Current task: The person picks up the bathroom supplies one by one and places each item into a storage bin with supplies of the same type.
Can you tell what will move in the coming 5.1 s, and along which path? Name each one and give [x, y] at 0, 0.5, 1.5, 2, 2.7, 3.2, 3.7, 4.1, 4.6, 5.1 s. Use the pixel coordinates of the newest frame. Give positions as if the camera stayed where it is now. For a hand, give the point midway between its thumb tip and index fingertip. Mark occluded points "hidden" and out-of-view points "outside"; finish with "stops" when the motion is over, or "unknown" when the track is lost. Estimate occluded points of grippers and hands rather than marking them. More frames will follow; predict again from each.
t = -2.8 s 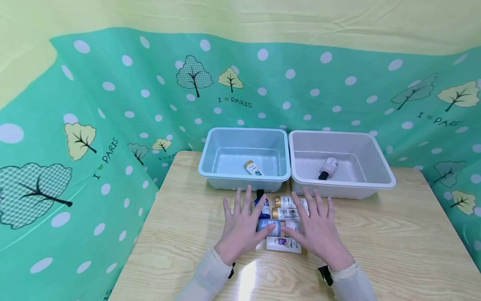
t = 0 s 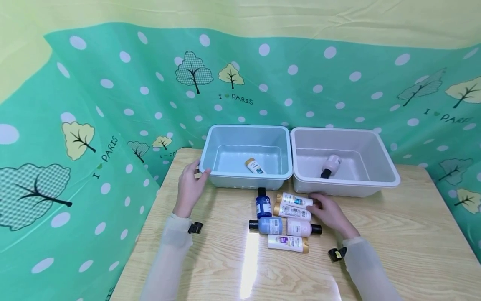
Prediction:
white bottle with gold cap and teal label: [295, 200] [295, 201] [302, 200] [301, 191] [271, 141] [248, 127] [245, 147] [250, 156] [245, 156] [245, 156]
right hand: [306, 202] [308, 206] [317, 203] [319, 192] [288, 137] [260, 121] [251, 139] [256, 147] [258, 130] [280, 159]

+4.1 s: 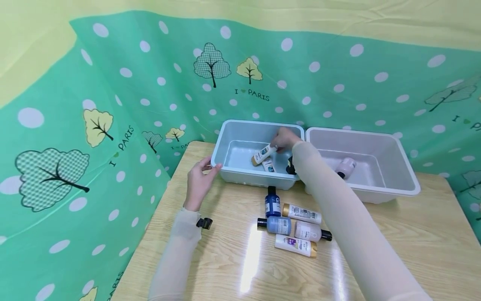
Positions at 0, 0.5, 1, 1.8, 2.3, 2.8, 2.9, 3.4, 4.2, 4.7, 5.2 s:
white bottle with gold cap and gray text: [302, 213] [302, 213] [302, 213] [302, 213] [303, 214] [304, 214] [303, 214] [303, 214] [307, 211] [311, 194] [301, 151]
right hand: [270, 145] [274, 128] [296, 159] [319, 209] [316, 212] [314, 215] [313, 215] [313, 216] [320, 210] [326, 193] [315, 148]

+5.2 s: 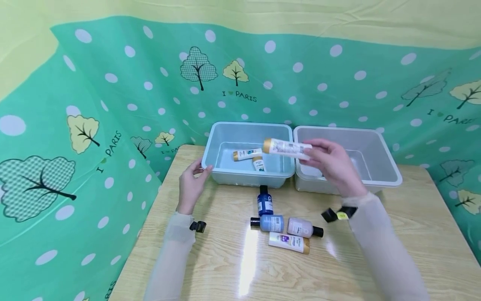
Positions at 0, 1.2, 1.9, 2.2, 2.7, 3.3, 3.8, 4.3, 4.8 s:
white bottle with gold cap and gray text: [288, 149] [255, 153] [251, 160] stops
right hand: [302, 146] [257, 141] [267, 137] [287, 162] [306, 207] [304, 238] [301, 243] stops

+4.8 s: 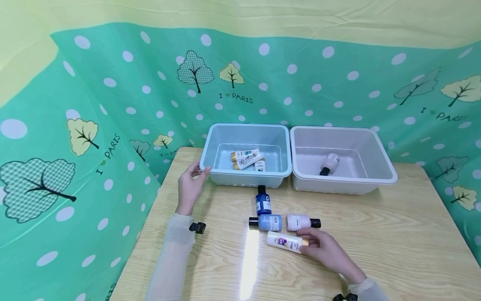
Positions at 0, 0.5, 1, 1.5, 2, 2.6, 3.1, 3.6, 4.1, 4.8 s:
white bottle with gold cap and purple label: [288, 242] [290, 235] [286, 214] [279, 169] [255, 123] [243, 138] [240, 156] stops
right hand: [296, 242] [301, 233] [299, 213] [295, 168] [266, 118] [249, 132] [256, 135] [260, 130] [279, 147] [296, 190]

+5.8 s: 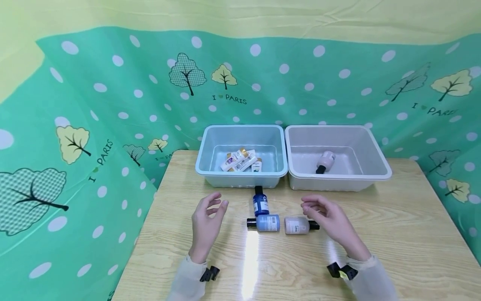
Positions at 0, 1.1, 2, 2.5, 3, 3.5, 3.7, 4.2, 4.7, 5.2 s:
light blue bottle with black cap: [264, 223] [264, 223] [264, 223] [266, 222] [268, 223] [274, 206] [281, 193] [311, 144] [334, 128] [332, 138]
left hand: [220, 199] [243, 216] [251, 222] [251, 223] [252, 223] [256, 206] [262, 192] [293, 140] [324, 121] [327, 130]
right hand: [301, 205] [388, 168] stops

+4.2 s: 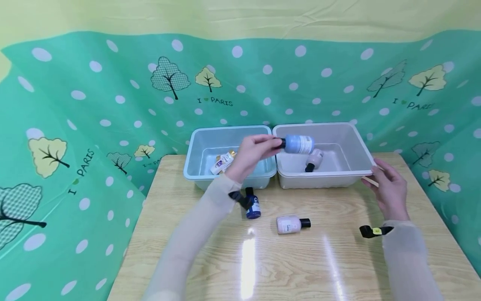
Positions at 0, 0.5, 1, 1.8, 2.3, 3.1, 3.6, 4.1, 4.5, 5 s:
light blue bottle with black cap: [296, 144] [319, 126] [318, 136] [316, 152] stops
left hand: [279, 140] [309, 120] [313, 129] [307, 131] [304, 135] [248, 194] [245, 200] [248, 202] stops

